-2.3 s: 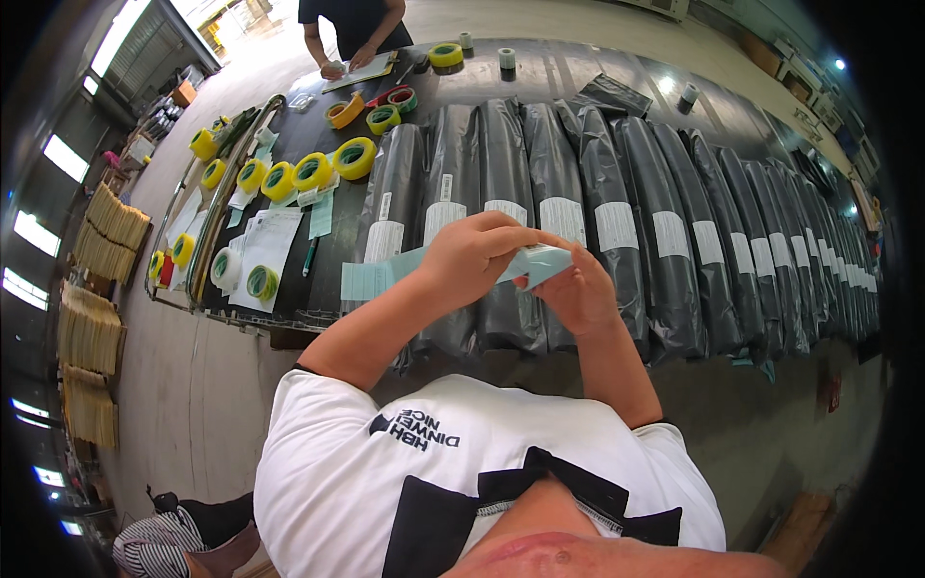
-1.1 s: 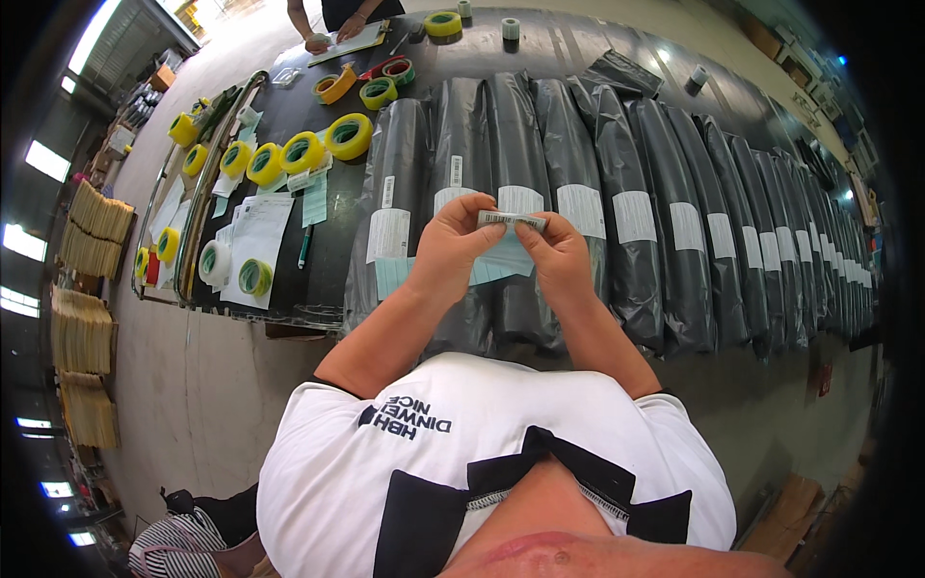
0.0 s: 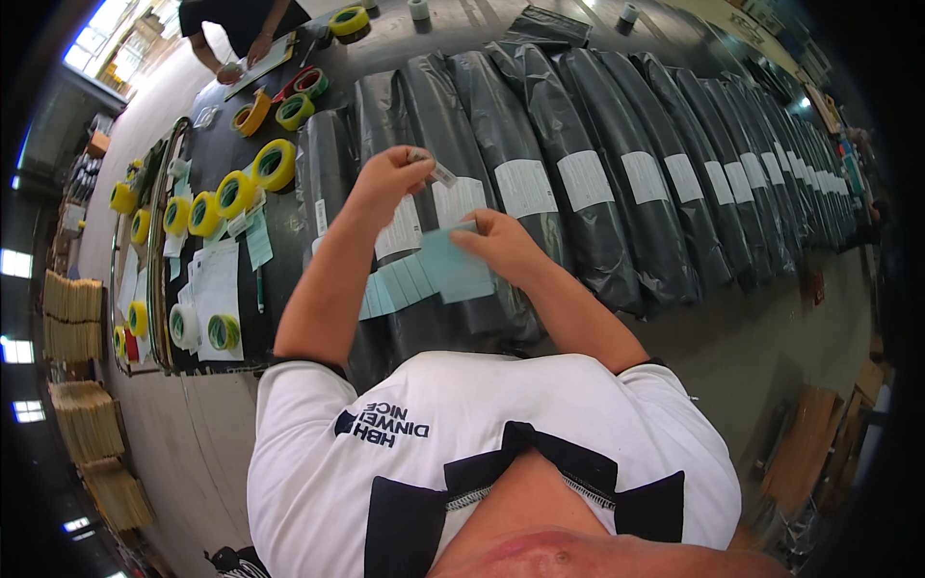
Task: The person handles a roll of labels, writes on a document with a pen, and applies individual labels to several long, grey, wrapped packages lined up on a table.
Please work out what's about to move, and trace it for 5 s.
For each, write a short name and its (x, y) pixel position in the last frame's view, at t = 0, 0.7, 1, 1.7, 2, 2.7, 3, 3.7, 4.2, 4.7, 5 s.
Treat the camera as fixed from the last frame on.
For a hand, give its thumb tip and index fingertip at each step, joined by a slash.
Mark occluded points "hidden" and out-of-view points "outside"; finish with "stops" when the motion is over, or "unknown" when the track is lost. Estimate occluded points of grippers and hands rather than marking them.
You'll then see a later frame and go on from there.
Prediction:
light blue label backing strip: (434, 272) (420, 273) (422, 272) (476, 237) (554, 226) (553, 247) (517, 260) (501, 261) (503, 256) (531, 237) (602, 235)
small white barcode label: (437, 171) (460, 161) (459, 156) (465, 157) stops
small white barcode label: hidden hidden hidden hidden (580, 199) (551, 206) (511, 169) (503, 149) (507, 145) (517, 141) (517, 141)
left hand: (430, 164)/(433, 163) (459, 163)/(454, 157) (457, 166)/(454, 157) (495, 176)/(507, 172) (552, 186)/(570, 177) (547, 212)/(542, 203) (502, 163)/(504, 161) (504, 143)/(493, 145) (504, 148)/(494, 138) (558, 146)/(565, 148) (622, 187)/(636, 173)
right hand: (453, 236)/(460, 241) (456, 221)/(460, 209) (454, 207)/(462, 196) (550, 178)/(524, 172) (597, 196)/(566, 188) (566, 211)/(557, 216) (532, 217)/(541, 230) (511, 207)/(513, 195) (508, 196)/(511, 187) (605, 169)/(582, 164) (664, 180)/(639, 176)

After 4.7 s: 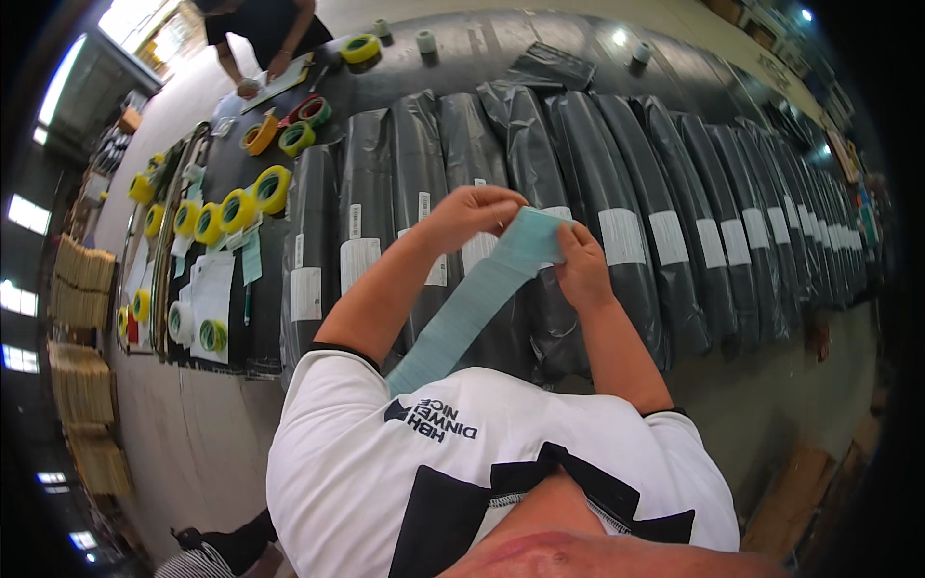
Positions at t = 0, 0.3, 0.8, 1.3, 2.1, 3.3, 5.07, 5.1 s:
light blue label backing strip: (477, 293) (544, 300) (597, 298) (567, 319) (554, 302) (543, 301) (642, 303) (640, 301)
small white barcode label: hidden hidden (641, 269) (580, 254) (561, 236) (534, 195) (537, 185) (537, 185)
left hand: (512, 202)/(524, 203) (570, 250)/(589, 235) (599, 256)/(614, 244) (567, 257)/(563, 246) (546, 241)/(544, 234) (529, 188)/(522, 183) (639, 250)/(632, 240) (636, 248)/(629, 239)
right hand: (563, 227)/(539, 221) (624, 242)/(596, 237) (634, 262)/(612, 255) (579, 258)/(575, 263) (561, 245)/(571, 265) (534, 248)/(539, 237) (653, 248)/(647, 257) (649, 247)/(645, 260)

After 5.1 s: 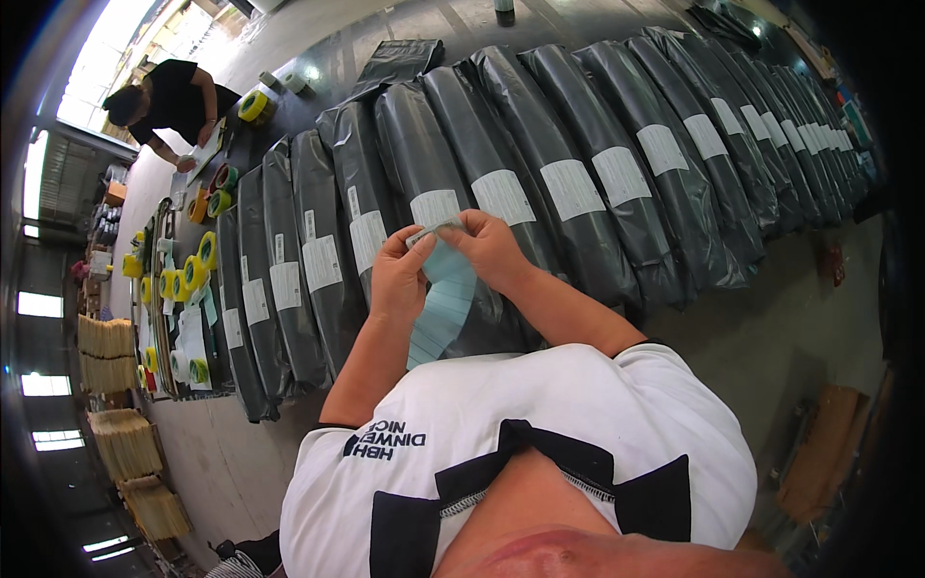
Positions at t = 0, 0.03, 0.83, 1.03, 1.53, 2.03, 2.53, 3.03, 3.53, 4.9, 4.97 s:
light blue label backing strip: (447, 289) (445, 287) (443, 286) (443, 286) (442, 284) (443, 283) (440, 280) (458, 250) (509, 275) (501, 263) (501, 263)
small white barcode label: (432, 231) (430, 230) (427, 174) (428, 174) (426, 177) (430, 177) (427, 180) (423, 171) stops
small white barcode label: hidden hidden hidden hidden hidden hidden hidden hidden (522, 194) (485, 157) (485, 157)
left hand: (425, 237)/(422, 227) (423, 235)/(419, 226) (427, 171)/(426, 170) (428, 173)/(426, 171) (427, 175)/(426, 171) (428, 175)/(428, 171) (425, 164)/(420, 148) (452, 188)/(465, 177) (495, 204)/(492, 189) (481, 157)/(480, 154) (482, 157)/(480, 154)
right hand: (442, 229)/(447, 239) (440, 229)/(448, 241) (427, 232)/(432, 219) (428, 232)/(432, 218) (426, 225)/(433, 214) (429, 231)/(435, 220) (425, 222)/(432, 214) (504, 166)/(479, 171) (523, 201)/(513, 198) (487, 215)/(490, 205) (486, 213)/(491, 203)

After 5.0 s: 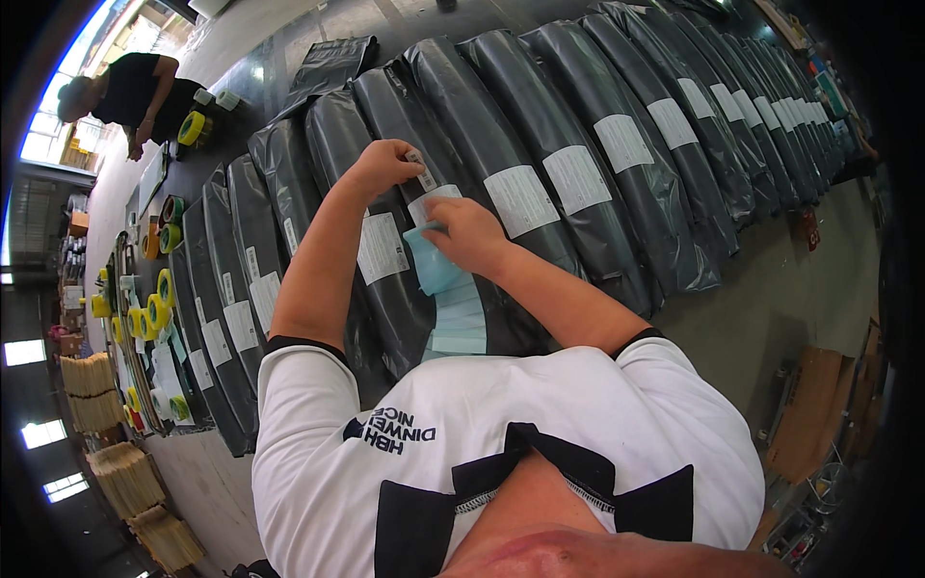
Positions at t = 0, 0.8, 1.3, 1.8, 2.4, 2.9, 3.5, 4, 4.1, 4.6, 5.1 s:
light blue label backing strip: (449, 286) (457, 271) (522, 260) (550, 282) (524, 254) (532, 248) (533, 273) (522, 266) (524, 264) (521, 263) (533, 247)
small white barcode label: hidden hidden hidden (555, 208) (526, 178) (536, 174) (501, 155) (495, 155) (495, 156) (496, 152) (509, 152)
left hand: (421, 169)/(419, 164) (421, 159)/(417, 152) (508, 207)/(527, 198) (538, 215)/(533, 205) (492, 176)/(493, 172) (501, 168)/(503, 164) (474, 146)/(477, 147) (489, 140)/(476, 144) (490, 142)/(475, 145) (485, 145)/(469, 142) (482, 124)/(471, 118)
right hand: (428, 235)/(433, 223) (466, 201)/(453, 206) (580, 186)/(540, 190) (558, 212)/(553, 213) (519, 190)/(528, 207) (522, 185)/(512, 176) (512, 221)/(520, 226) (501, 214)/(502, 200) (501, 213)/(503, 200) (498, 202)/(503, 194) (525, 188)/(518, 182)

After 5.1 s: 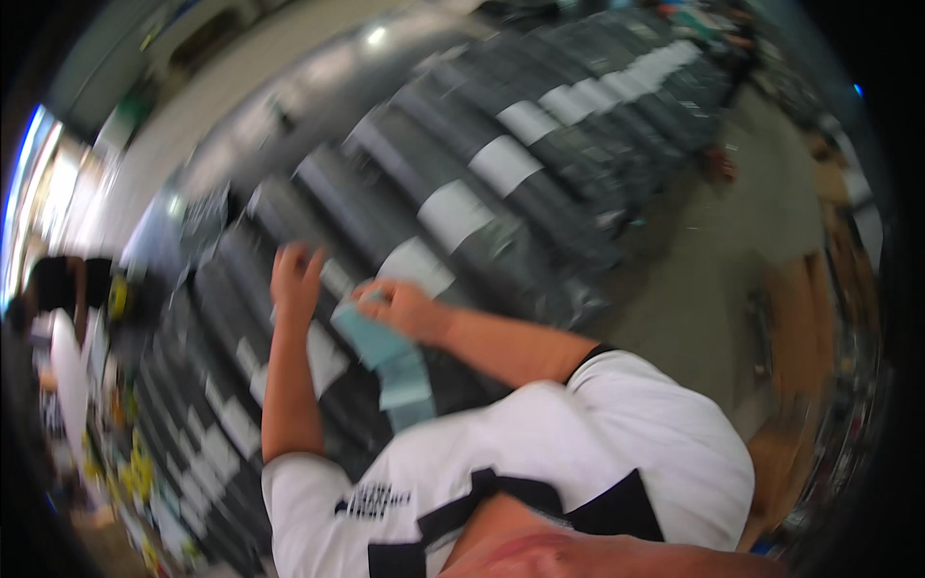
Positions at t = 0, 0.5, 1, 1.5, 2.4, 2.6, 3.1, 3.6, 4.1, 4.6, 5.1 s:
light blue label backing strip: (387, 354) (438, 318) (493, 302) (480, 317) (451, 321) (450, 320) (430, 323) (436, 298) (524, 212) (586, 212) (548, 239)
small white barcode label: hidden hidden (508, 243) (468, 258) (371, 241) (371, 242) (372, 244) (382, 235) stops
small white barcode label: hidden hidden hidden hidden hidden hidden hidden hidden hidden (577, 174) (525, 189)
left hand: (317, 255)/(309, 252) (392, 274)/(398, 260) (450, 263)/(445, 244) (444, 272)/(441, 265) (360, 237)/(352, 243) (361, 237)/(353, 239) (366, 245)/(347, 244) (346, 205)/(340, 206) (484, 198)/(497, 180) (541, 183)/(555, 166) (511, 197)/(501, 190)
right hand: (359, 308)/(356, 300) (445, 233)/(424, 248) (502, 243)/(486, 244) (465, 252)/(463, 266) (403, 290)/(403, 275) (404, 293)/(405, 280) (391, 287)/(388, 267) (405, 256)/(407, 258) (555, 167)/(529, 174) (599, 167)/(577, 172) (541, 190)/(533, 192)

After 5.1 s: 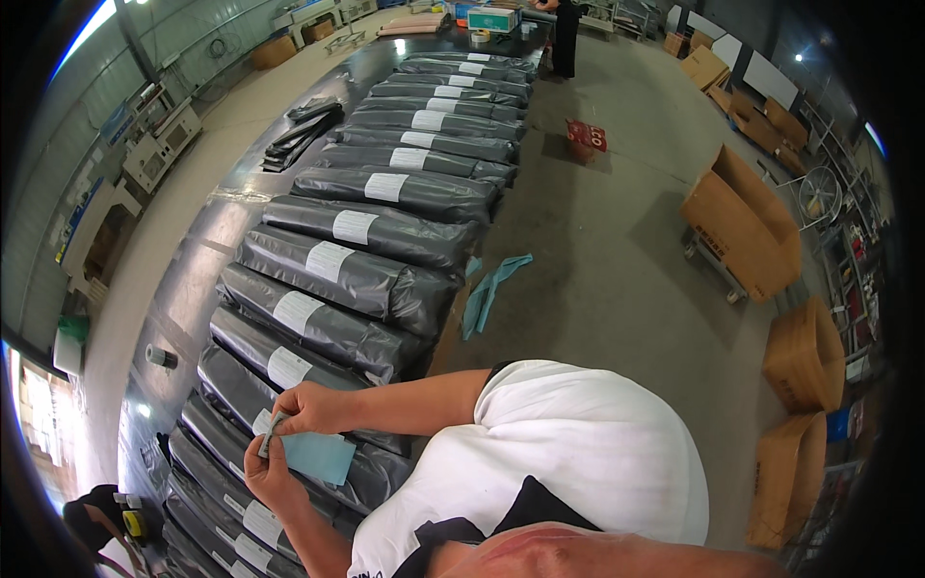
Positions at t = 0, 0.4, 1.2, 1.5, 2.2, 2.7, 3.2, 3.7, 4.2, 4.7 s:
light blue label backing strip: (315, 455) (303, 464) (329, 457) (328, 455) (319, 452) (296, 412) (350, 368) (341, 377) (338, 392) (341, 394)
small white barcode label: (270, 433) (257, 449) (250, 411) (251, 412) (251, 413) (242, 412) (242, 412) (242, 412) hidden hidden
small white barcode label: hidden hidden hidden hidden hidden hidden (328, 348) (308, 357) (256, 366) (266, 355)
left hand: (270, 439)/(265, 433) (258, 457)/(258, 448) (243, 411)/(243, 412) (247, 410)/(246, 409) (245, 402)/(236, 402) (270, 411)/(269, 397) (310, 369)/(314, 357) (306, 367)/(301, 362) (246, 363)/(252, 365) (264, 356)/(262, 352)
right hand: (276, 434)/(280, 430) (264, 447)/(291, 443) (288, 449)/(282, 441) (287, 447)/(282, 439) (278, 438)/(271, 430) (285, 373)/(288, 387) (334, 333)/(319, 338) (311, 355)/(318, 359) (301, 389)/(306, 383) (299, 384)/(293, 374)

